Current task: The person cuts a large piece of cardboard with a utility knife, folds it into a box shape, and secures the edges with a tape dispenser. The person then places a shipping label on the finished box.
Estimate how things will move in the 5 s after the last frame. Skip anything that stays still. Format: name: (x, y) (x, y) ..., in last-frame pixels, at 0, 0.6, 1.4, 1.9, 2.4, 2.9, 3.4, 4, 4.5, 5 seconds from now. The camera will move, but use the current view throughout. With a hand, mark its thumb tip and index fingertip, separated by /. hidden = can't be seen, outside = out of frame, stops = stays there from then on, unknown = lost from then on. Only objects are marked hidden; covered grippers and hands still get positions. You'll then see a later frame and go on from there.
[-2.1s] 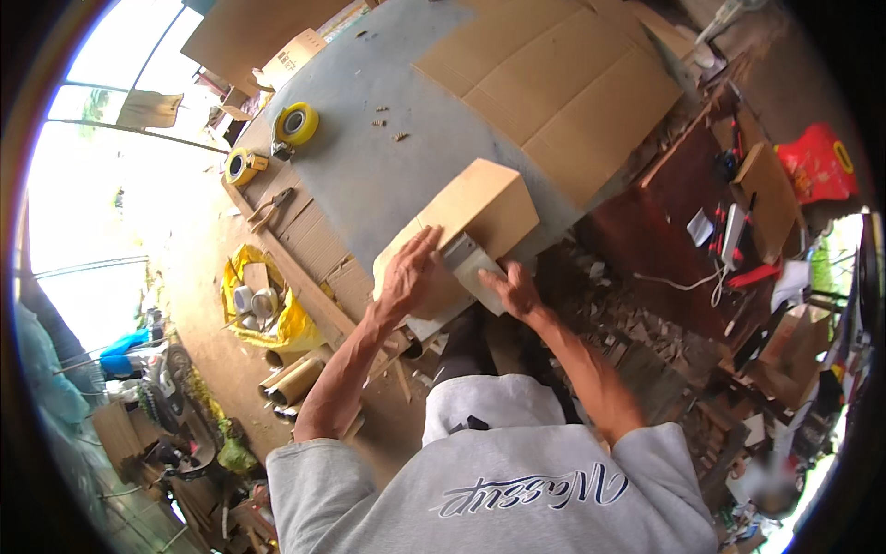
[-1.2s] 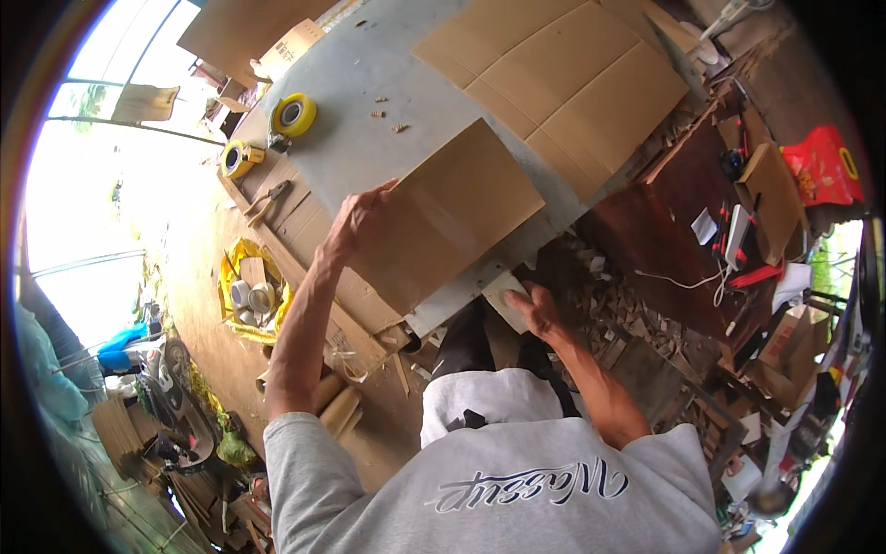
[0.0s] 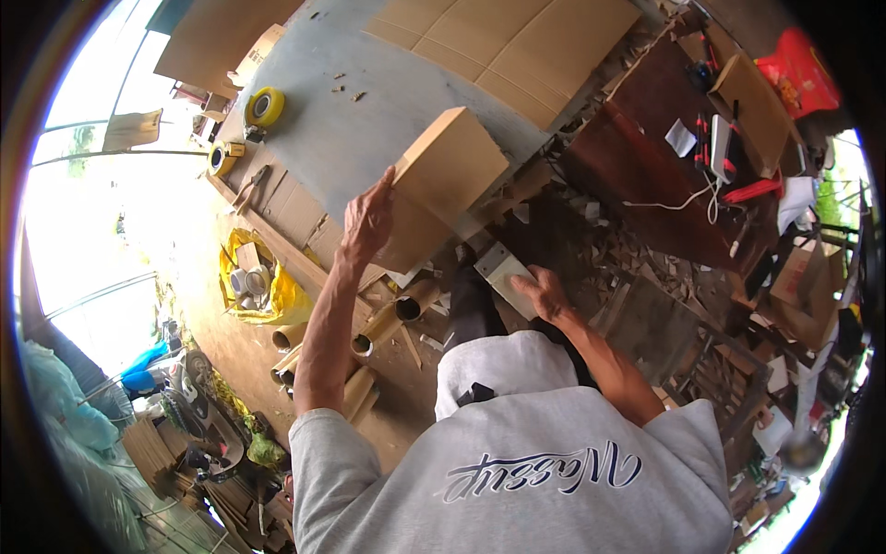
small cardboard box: (435, 187) (414, 177) (429, 171) (432, 170) (428, 170) (426, 167) (448, 162) (425, 173) (416, 173) (406, 168)
white tape dispenser with yellow roll: (507, 277) (483, 254) (431, 191) (455, 219) (462, 220) (460, 226) (480, 236) (646, 116) (652, 100) (652, 100)
left hand: (391, 192)/(393, 168) (361, 164)/(366, 151) (385, 160)/(386, 146) (390, 189)/(408, 158) (406, 194)/(425, 166) (415, 201)/(430, 163) (451, 210)/(463, 186) (399, 208)/(376, 166) (386, 203)/(366, 168) (491, 214)/(483, 182)
right hand: (514, 278)/(516, 281) (489, 255)/(494, 259) (436, 189)/(444, 194) (454, 217)/(458, 214) (463, 216)/(483, 224) (456, 212)/(472, 226) (475, 225)/(482, 226) (616, 108)/(643, 111) (669, 139)/(679, 121) (676, 162)/(671, 151)

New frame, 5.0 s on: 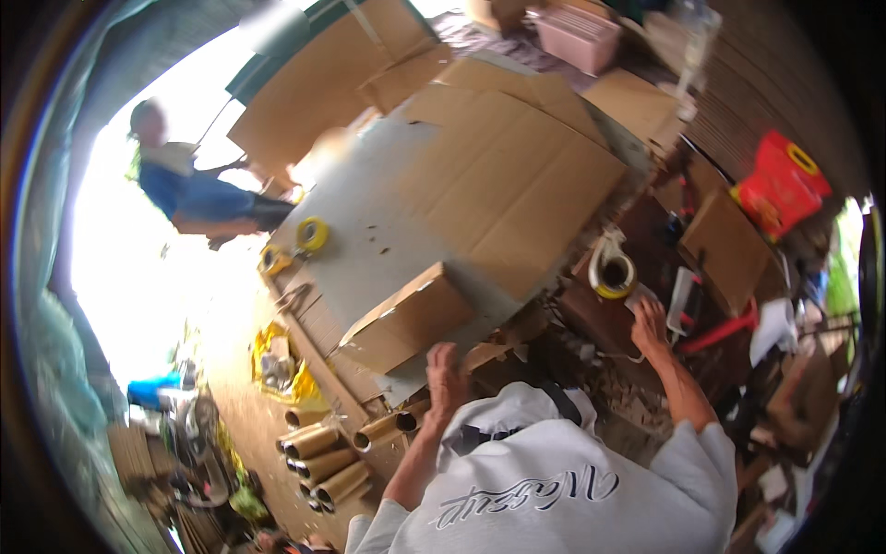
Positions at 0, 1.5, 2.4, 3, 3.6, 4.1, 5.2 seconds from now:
white shipping label: (641, 298) (528, 368) (452, 368) (439, 387) (438, 385) (448, 386) (438, 378)
left hand: (461, 367)/(455, 345) (511, 361)/(505, 341) (429, 360)/(444, 358) (423, 389)/(432, 386) (423, 397)/(425, 386) (433, 397)/(438, 394) (425, 398)/(432, 398)
right hand: (640, 318)/(637, 308) (542, 345)/(536, 343) (491, 345)/(500, 341) (462, 355)/(465, 356) (454, 371)/(453, 370) (460, 375)/(460, 372) (452, 367)/(453, 362)

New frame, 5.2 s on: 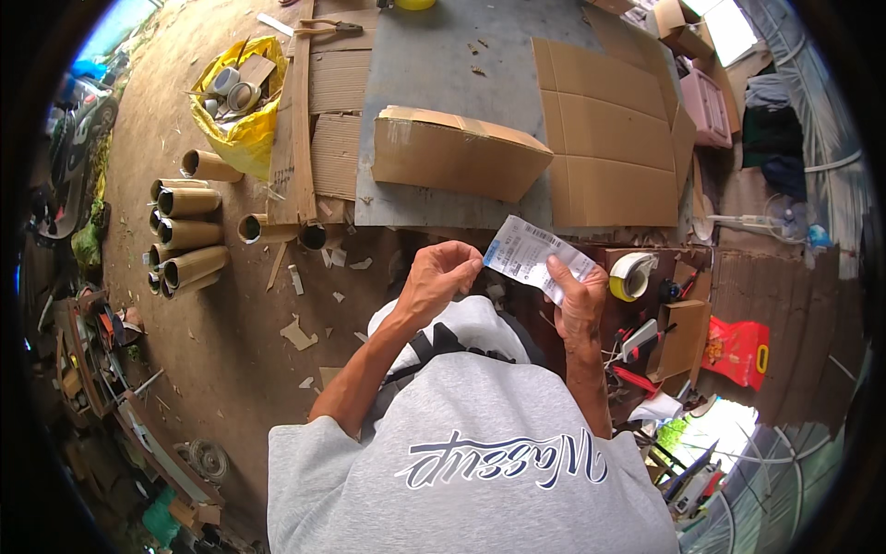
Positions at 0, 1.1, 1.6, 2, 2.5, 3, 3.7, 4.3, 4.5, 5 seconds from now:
white shipping label: (537, 259) (502, 264) (491, 253) (494, 249) (497, 228) (495, 244) (485, 186) (485, 169) stops
left hand: (480, 261)/(480, 265) (485, 262)/(487, 264) (489, 267)/(489, 269) (444, 248)/(450, 251) (486, 251)/(483, 207) (485, 250)/(479, 242) (487, 187)/(483, 189) (486, 171)/(481, 167) stops
right hand: (551, 259)/(550, 253) (521, 259)/(538, 242) (502, 264)/(498, 268) (546, 243)/(542, 243) (522, 235)/(519, 237) (527, 232)/(523, 235) (533, 192)/(548, 183) (498, 158)/(513, 132) (496, 152)/(515, 136) (503, 146)/(506, 136)

